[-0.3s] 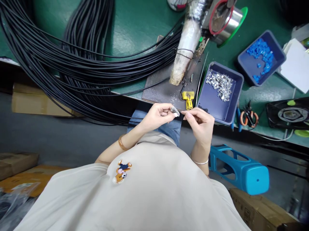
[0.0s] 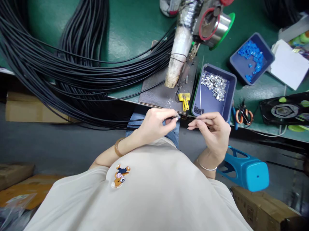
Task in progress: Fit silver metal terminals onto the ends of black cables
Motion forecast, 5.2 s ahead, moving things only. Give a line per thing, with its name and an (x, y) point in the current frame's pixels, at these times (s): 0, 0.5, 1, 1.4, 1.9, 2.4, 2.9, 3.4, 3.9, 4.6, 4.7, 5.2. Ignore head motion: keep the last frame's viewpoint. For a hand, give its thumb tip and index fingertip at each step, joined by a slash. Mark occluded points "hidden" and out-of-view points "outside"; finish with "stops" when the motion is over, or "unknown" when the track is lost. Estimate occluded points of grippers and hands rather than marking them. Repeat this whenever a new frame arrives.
black cable with silver connector end: (177, 117) (162, 108) (166, 107) (170, 108) (170, 108) (169, 108) (169, 110) (170, 112) (171, 112) (171, 109) (170, 109) (169, 108)
thin solder wire: (200, 99) (211, 69) (204, 64) (194, 81) (192, 80) (193, 80) (191, 80) (194, 84) (213, 70) stops
left hand: (176, 121)/(178, 124) (165, 110)/(164, 112) (172, 110)/(169, 111) (180, 112)/(172, 114) (179, 113)/(170, 114) (179, 113)/(170, 114) (178, 115)/(170, 115) (177, 117)/(171, 117) (177, 115)/(172, 118) (175, 112)/(171, 116) (175, 112)/(171, 115) (176, 111)/(170, 114)
right hand: (196, 121)/(198, 117) (214, 97)/(213, 100) (198, 92)/(200, 94) (180, 109)/(183, 108) (178, 109)/(180, 108) (177, 109)/(180, 108) (177, 112)/(176, 110) (179, 115)/(174, 110) (220, 97)/(220, 98) (212, 99)/(214, 100) stops

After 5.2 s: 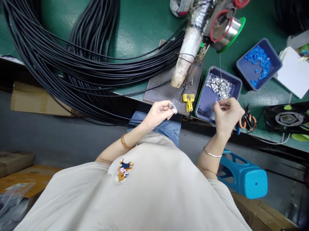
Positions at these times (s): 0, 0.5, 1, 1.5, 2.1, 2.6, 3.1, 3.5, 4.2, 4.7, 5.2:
black cable with silver connector end: (173, 107) (175, 105) (174, 105) (176, 102) (176, 99) stops
thin solder wire: (221, 72) (196, 80) (198, 78) (200, 79) (200, 77) (200, 75) stops
small silver metal terminal: (216, 102) (186, 105) (179, 109) (181, 105) (181, 104) (180, 101) (181, 100) (180, 101) (182, 99) stops
left hand: (180, 111)/(173, 114) (177, 105)/(173, 111) (179, 108)/(172, 111) (180, 105)/(174, 109) (178, 101)/(171, 107) (179, 99)/(171, 105) (182, 96)/(174, 103) (179, 98)/(172, 105) (179, 100)/(172, 105) stops
right hand: (216, 103)/(217, 105) (189, 108)/(188, 111) (183, 113)/(182, 114) (182, 110)/(182, 111) (181, 109)/(181, 110) (182, 106)/(181, 108) (183, 105)/(181, 107) (182, 106)/(180, 108) (184, 104)/(183, 106) stops

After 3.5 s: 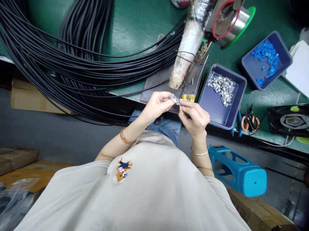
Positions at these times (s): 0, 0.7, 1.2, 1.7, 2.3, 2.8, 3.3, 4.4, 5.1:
black cable with silver connector end: (175, 99) (175, 99) (175, 98) (175, 99) (175, 99) (175, 101) (174, 107) (175, 103) (175, 99)
small silver metal terminal: (179, 103) (180, 101) (180, 101) (180, 101) (180, 101) (180, 102) (177, 111) (180, 105) (179, 102)
left hand: (177, 100)/(170, 107) (177, 102)/(170, 108) (178, 101)/(171, 107) (177, 103)/(172, 108) (177, 103)/(173, 108) (175, 104)/(172, 110) (175, 113)/(172, 114) (178, 107)/(172, 112) (179, 103)/(173, 108)

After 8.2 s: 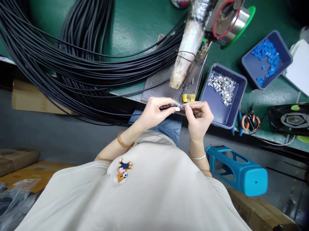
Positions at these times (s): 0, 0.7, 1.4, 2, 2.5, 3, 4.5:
black cable with silver connector end: (176, 106) (175, 101) (177, 100) (176, 101) (185, 121) (170, 116) (172, 110)
small silver metal terminal: (182, 107) (181, 103) (181, 103) (180, 105) (190, 121) (176, 117) (179, 108)
left hand: (179, 108)/(177, 111) (179, 104)/(173, 109) (179, 102)/(175, 107) (178, 104)/(173, 109) (180, 120)/(179, 124) (176, 120)/(170, 123) (178, 114)/(175, 115)
right hand: (187, 105)/(188, 109) (187, 111)/(188, 110) (183, 107)/(182, 108) (181, 109)/(181, 111) (215, 109)/(214, 114) (181, 115)/(182, 117) (183, 113)/(183, 112)

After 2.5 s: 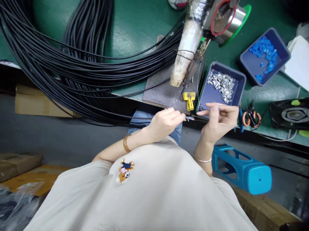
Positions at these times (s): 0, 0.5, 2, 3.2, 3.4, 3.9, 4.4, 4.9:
black cable with silver connector end: (186, 118) (172, 114) (173, 108) (174, 107) (174, 103) (176, 97) (176, 94) (176, 95)
small silver metal terminal: (191, 119) (178, 114) (180, 106) (180, 109) (179, 107) (181, 101) stops
left hand: (181, 117)/(180, 122) (177, 117)/(172, 121) (179, 111)/(176, 112) (180, 112)/(175, 113) (180, 108)/(173, 111) (184, 99)/(177, 104) (184, 97)/(177, 100) (182, 98)/(175, 102)
right hand: (215, 105)/(215, 110) (182, 112)/(183, 114) (184, 111)/(183, 110) (184, 113)/(184, 115) (181, 112)/(180, 113) (184, 105)/(184, 107) stops

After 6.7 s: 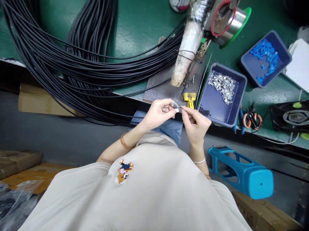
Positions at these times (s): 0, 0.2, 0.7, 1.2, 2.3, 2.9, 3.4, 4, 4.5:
black cable with silver connector end: (175, 107) (175, 106) (176, 105) (176, 98) stops
small silver metal terminal: (180, 109) (180, 109) (183, 107) (183, 103) stops
left hand: (181, 113)/(176, 113) (182, 111)/(175, 112) (179, 108)/(177, 110) (184, 100)/(176, 104) (187, 96)/(178, 102) (186, 97)/(178, 102) (185, 100)/(177, 104) stops
right hand: (184, 112)/(181, 108) (182, 112)/(179, 110) (191, 111)/(193, 110) (184, 109)/(184, 112) stops

